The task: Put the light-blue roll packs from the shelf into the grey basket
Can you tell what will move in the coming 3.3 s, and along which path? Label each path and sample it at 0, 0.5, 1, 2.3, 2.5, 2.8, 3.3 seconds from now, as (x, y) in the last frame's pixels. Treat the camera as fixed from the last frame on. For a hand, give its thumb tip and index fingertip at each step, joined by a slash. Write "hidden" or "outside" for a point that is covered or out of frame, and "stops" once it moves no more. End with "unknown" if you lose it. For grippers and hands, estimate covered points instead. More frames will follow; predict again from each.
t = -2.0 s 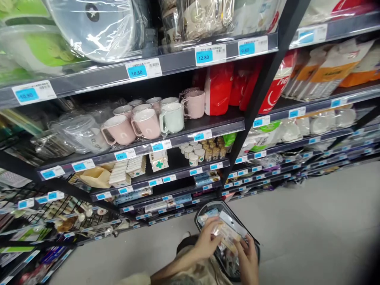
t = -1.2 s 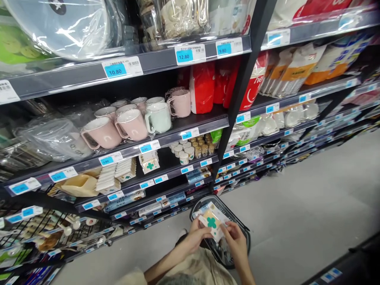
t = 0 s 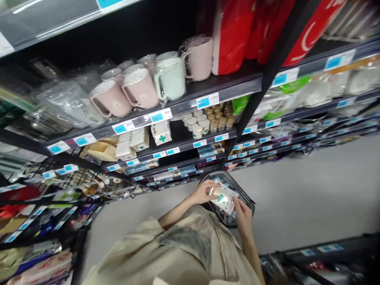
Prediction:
flat packet with green clover: (221, 197) (196, 169) (161, 135) stops
left hand: (221, 200)/(221, 187) (195, 174)/(193, 161) (161, 139)/(154, 131) (162, 140)/(159, 128) (163, 140)/(159, 128) (163, 139)/(149, 127) (165, 139)/(153, 129)
right hand: (233, 198)/(228, 201) (222, 199)/(218, 198) (229, 203)/(226, 202) (226, 201)/(224, 202) (227, 202)/(224, 202) (221, 198)/(219, 195) (178, 153)/(186, 137)

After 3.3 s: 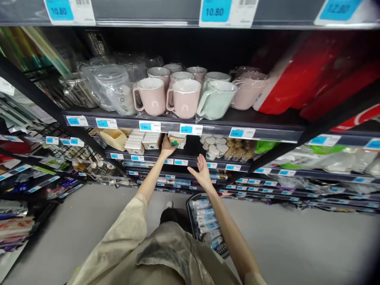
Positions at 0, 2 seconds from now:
right hand: (189, 168)/(200, 153) (180, 145)/(185, 136)

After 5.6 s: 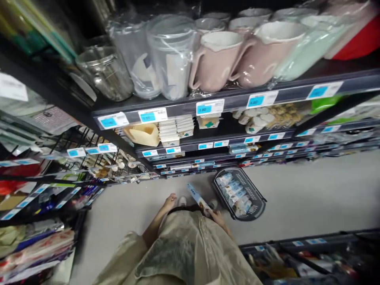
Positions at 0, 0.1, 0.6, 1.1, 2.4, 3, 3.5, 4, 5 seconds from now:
light-blue roll pack: (199, 200) (191, 197) (178, 203) (188, 198) (176, 197) (177, 198) (180, 204) stops
left hand: (176, 198)/(176, 196) (173, 193)/(173, 192) (155, 189)/(159, 193) (166, 185)/(167, 194) (154, 184)/(152, 184) (159, 183)/(159, 179) (166, 187)/(165, 189) (166, 187)/(164, 186) (157, 187)/(159, 186)
right hand: (206, 209)/(206, 214) (202, 208)/(201, 211) (196, 214)/(195, 208) unknown

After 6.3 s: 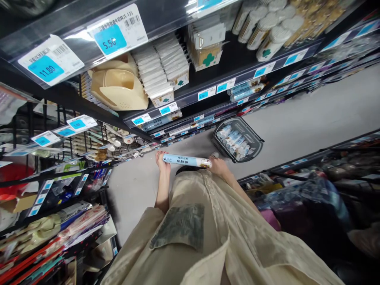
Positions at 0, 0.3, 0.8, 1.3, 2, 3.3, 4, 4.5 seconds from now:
right hand: (208, 166)/(208, 163) (208, 169)/(207, 164) (207, 168)/(207, 163) (207, 168)/(206, 162) (208, 169)/(206, 163) (207, 167)/(207, 162) (207, 169)/(207, 165) (207, 163)/(209, 155)

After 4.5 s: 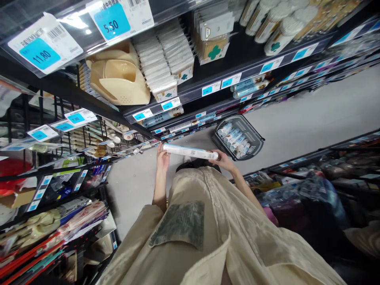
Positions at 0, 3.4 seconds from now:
light-blue roll pack: (190, 152) (203, 149)
left hand: (167, 150)/(162, 144) (208, 191)/(210, 183)
right hand: (208, 160)/(211, 152) (223, 146)/(226, 152)

